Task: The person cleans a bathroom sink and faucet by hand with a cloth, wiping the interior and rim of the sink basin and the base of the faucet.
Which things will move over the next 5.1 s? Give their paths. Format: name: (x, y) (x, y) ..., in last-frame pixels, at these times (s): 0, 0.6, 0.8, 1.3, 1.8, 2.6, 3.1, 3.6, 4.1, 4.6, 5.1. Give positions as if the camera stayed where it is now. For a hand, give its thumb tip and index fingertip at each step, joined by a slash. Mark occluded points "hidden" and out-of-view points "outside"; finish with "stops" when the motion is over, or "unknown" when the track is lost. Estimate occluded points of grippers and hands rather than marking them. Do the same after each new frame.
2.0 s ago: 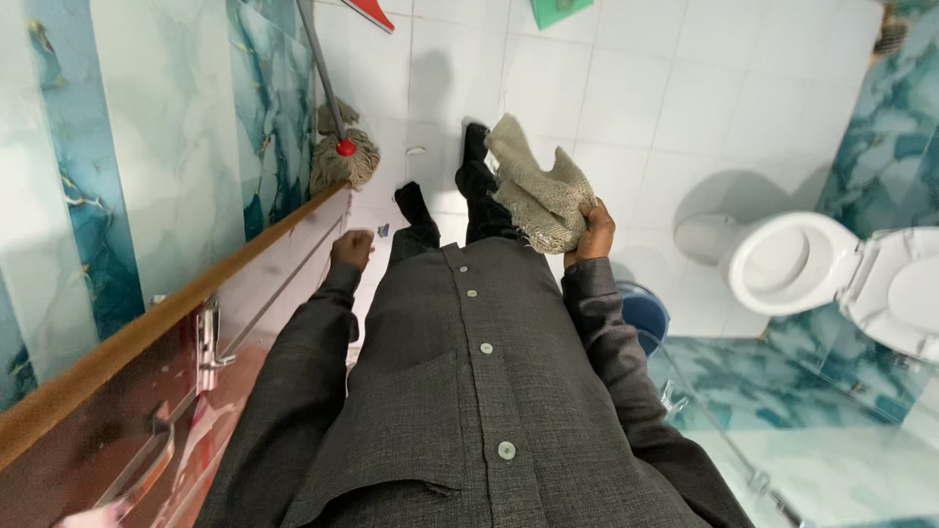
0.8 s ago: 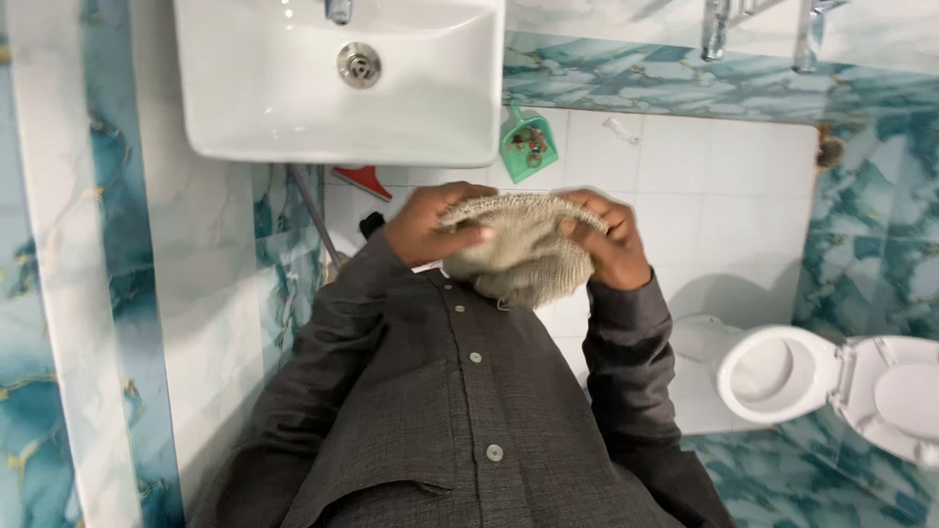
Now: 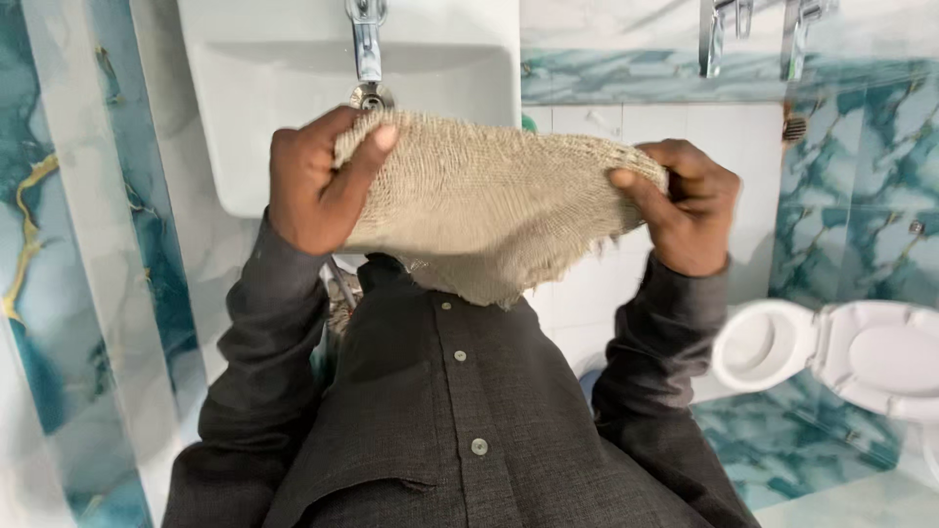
beige woven cloth: (491, 198) (555, 122) (563, 125) (546, 151) (598, 212) (558, 163) (507, 169) (592, 74) outside outside (457, 3)
left hand: (396, 136)/(396, 134) (512, 150)/(523, 132) (550, 179)/(539, 103) (501, 171)/(530, 118) (526, 205)/(534, 138) (436, 174)/(445, 181) (494, 161)/(512, 136) (335, 126)/(347, 121) (348, 132)/(347, 132) (360, 128)/(358, 139) (357, 131)/(355, 140)
right hand: (619, 176)/(628, 166) (559, 143)/(575, 80) (563, 143)/(570, 72) (559, 171)/(595, 71) (613, 182)/(600, 177) (686, 114)/(659, 110) (516, 174)/(504, 159) (632, 92)/(605, 66) (465, 52)/(470, 1) (408, 68)/outside (462, 72)/outside

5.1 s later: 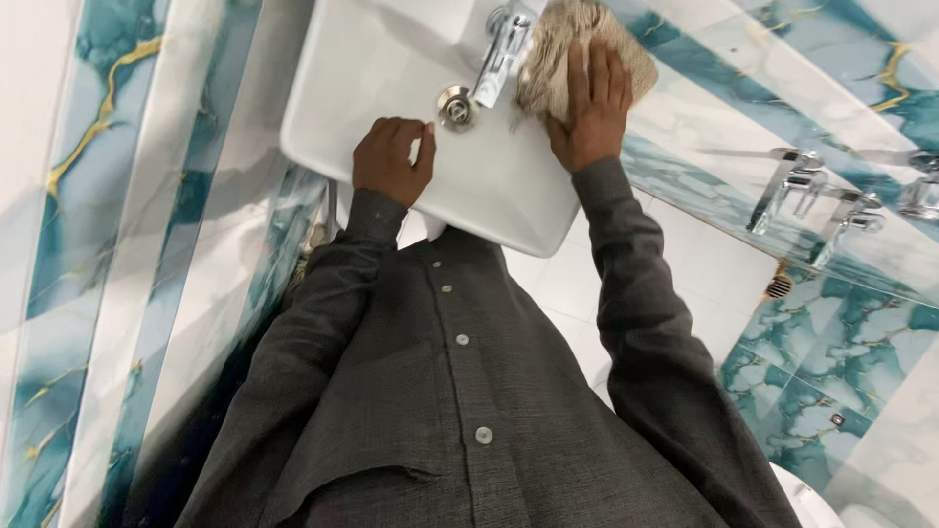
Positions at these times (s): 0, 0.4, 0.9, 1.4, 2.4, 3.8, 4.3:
beige woven cloth: (581, 62) (571, 74) (571, 74) (575, 48) (591, 57) (564, 46) (558, 34)
left hand: (428, 129)/(421, 135) (435, 136)/(422, 141) (436, 134)/(421, 142) (436, 136)/(422, 144) (449, 130)/(436, 138) (435, 126)/(423, 131) (433, 126)/(420, 130)
right hand: (547, 117)/(578, 48) (452, 199)/(453, 189) (490, 199)/(485, 172) (497, 73)/(543, 19) (519, 96)/(570, 23) (519, 97)/(551, 15) (511, 70)/outside

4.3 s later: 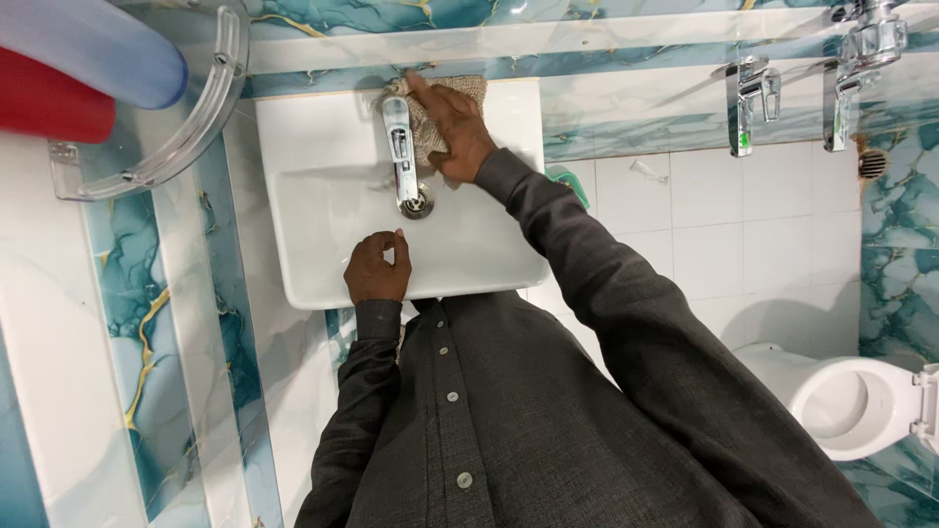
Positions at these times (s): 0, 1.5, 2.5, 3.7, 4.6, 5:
beige woven cloth: (443, 117) (483, 122) (448, 127) (503, 156) (452, 211) (513, 211)
right hand: (432, 158)/(412, 82) (492, 178)/(461, 99) (434, 175)/(427, 107) (504, 198)/(517, 129) (447, 245)/(435, 197) (522, 244)/(513, 191)

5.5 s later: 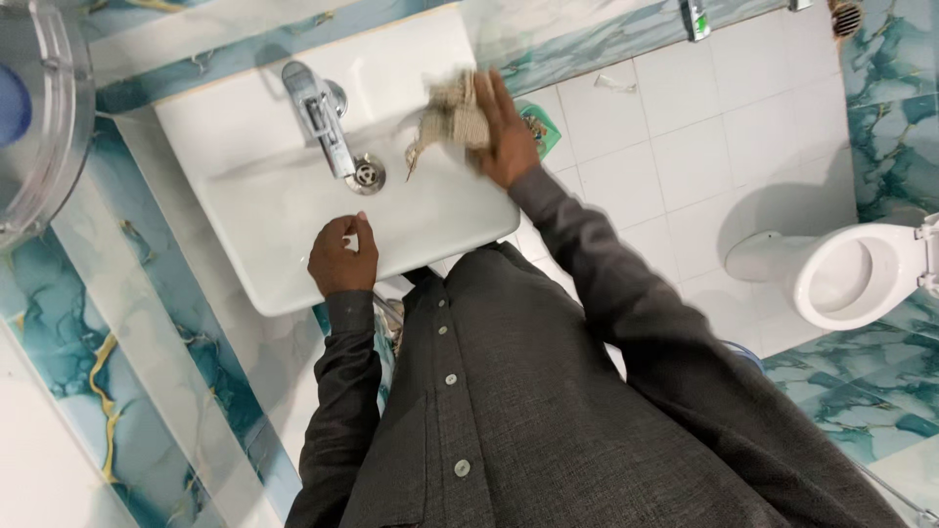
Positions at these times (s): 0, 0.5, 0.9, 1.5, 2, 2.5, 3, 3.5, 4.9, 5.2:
beige woven cloth: (456, 117) (445, 64) (365, 78) (355, 77) (410, 74) (398, 76) (412, 70) (429, 82) (400, 65) (401, 63)
right hand: (476, 152)/(479, 71) (446, 78)/(487, 26) (337, 121)/(343, 47) (351, 131)/(329, 51) (408, 138)/(377, 58) (385, 142)/(357, 66) (392, 117)/(364, 59) (441, 129)/(390, 68) (366, 76)/(388, 27) (389, 106)/(358, 73)

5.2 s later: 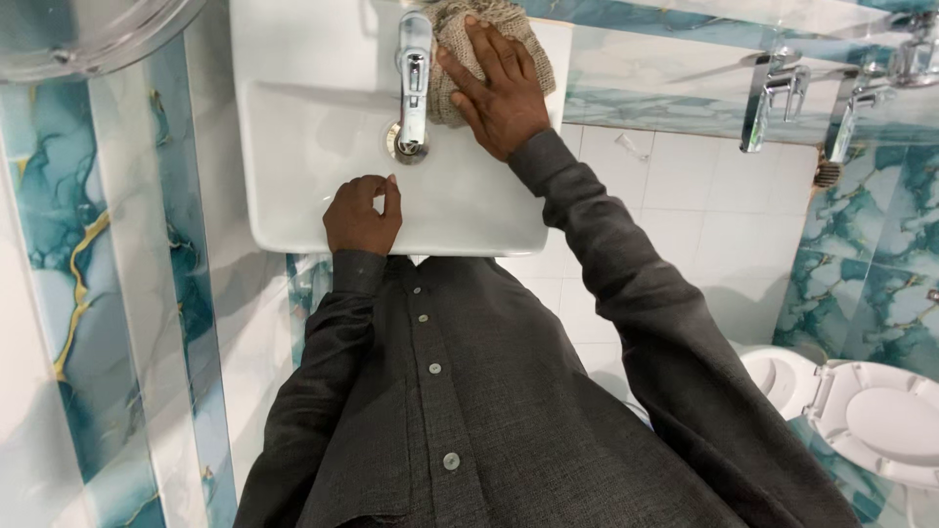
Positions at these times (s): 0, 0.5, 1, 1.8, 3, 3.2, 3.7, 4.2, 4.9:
beige woven cloth: (487, 62) (483, 55) (542, 77) (479, 83) (529, 81) (497, 62) (546, 75) (501, 47) (480, 58)
left hand: (391, 179)/(385, 188) (400, 183)/(393, 191) (414, 185)/(407, 194) (398, 178)/(390, 184) (404, 176)/(399, 188) (401, 182)/(396, 193) (422, 173)/(415, 182) (411, 171)/(405, 185) (403, 175)/(398, 185)
right hand: (457, 97)/(443, 54) (436, 117)/(445, 31) (504, 124)/(512, 47) (446, 131)/(446, 89) (522, 137)/(514, 79) (473, 129)/(472, 54) (540, 131)/(517, 62) (436, 109)/(474, 27) (435, 100)/(460, 24)

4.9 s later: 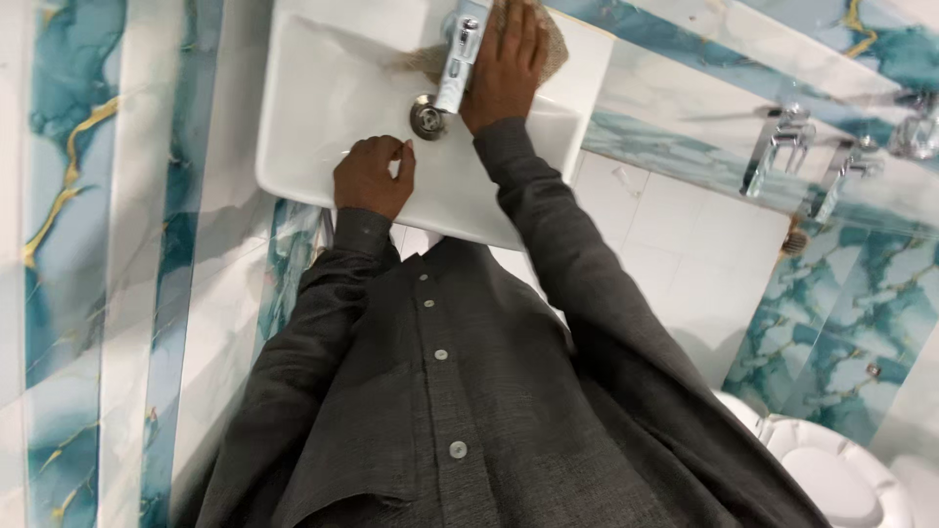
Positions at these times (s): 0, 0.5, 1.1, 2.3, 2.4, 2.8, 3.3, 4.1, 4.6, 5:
beige woven cloth: (506, 47) (558, 77) (548, 77) (552, 167) (536, 161) (543, 153) (536, 92) (476, 141) (505, 137) (491, 183)
right hand: (451, 79)/(495, 6) (529, 122)/(551, 42) (530, 107)/(582, 42) (541, 213)/(547, 155) (534, 204)/(541, 147) (529, 194)/(528, 144) (531, 120)/(562, 51) (449, 179)/(463, 133) (479, 164)/(502, 119) (480, 212)/(491, 187)

